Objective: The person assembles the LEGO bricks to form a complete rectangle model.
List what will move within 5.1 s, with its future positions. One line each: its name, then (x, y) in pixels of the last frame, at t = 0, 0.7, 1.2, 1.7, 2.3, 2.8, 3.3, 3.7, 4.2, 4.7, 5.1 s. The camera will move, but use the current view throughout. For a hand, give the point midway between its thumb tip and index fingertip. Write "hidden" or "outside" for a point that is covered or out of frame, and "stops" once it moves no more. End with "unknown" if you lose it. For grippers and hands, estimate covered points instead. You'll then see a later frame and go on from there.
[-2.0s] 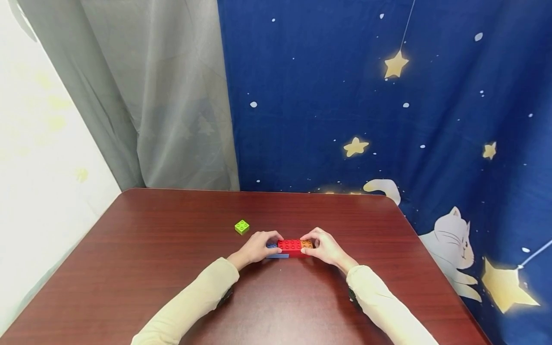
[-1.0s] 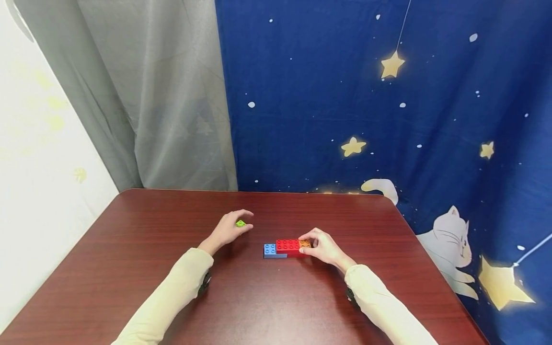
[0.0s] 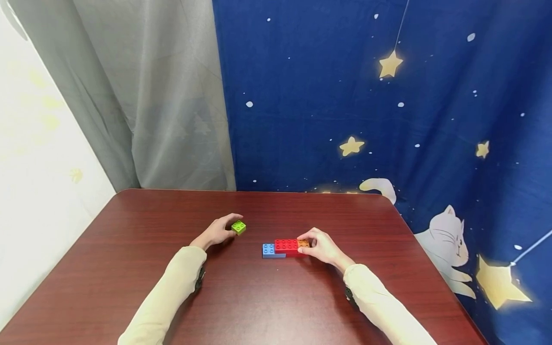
lime green square LEGO brick: (239, 227) (239, 233) (246, 237) (253, 241) (262, 243) (268, 244) stops
left hand: (233, 226) (233, 234) (241, 239) (248, 243) (257, 245) (263, 246) (265, 246) (266, 246) (266, 247) (264, 246) (260, 246)

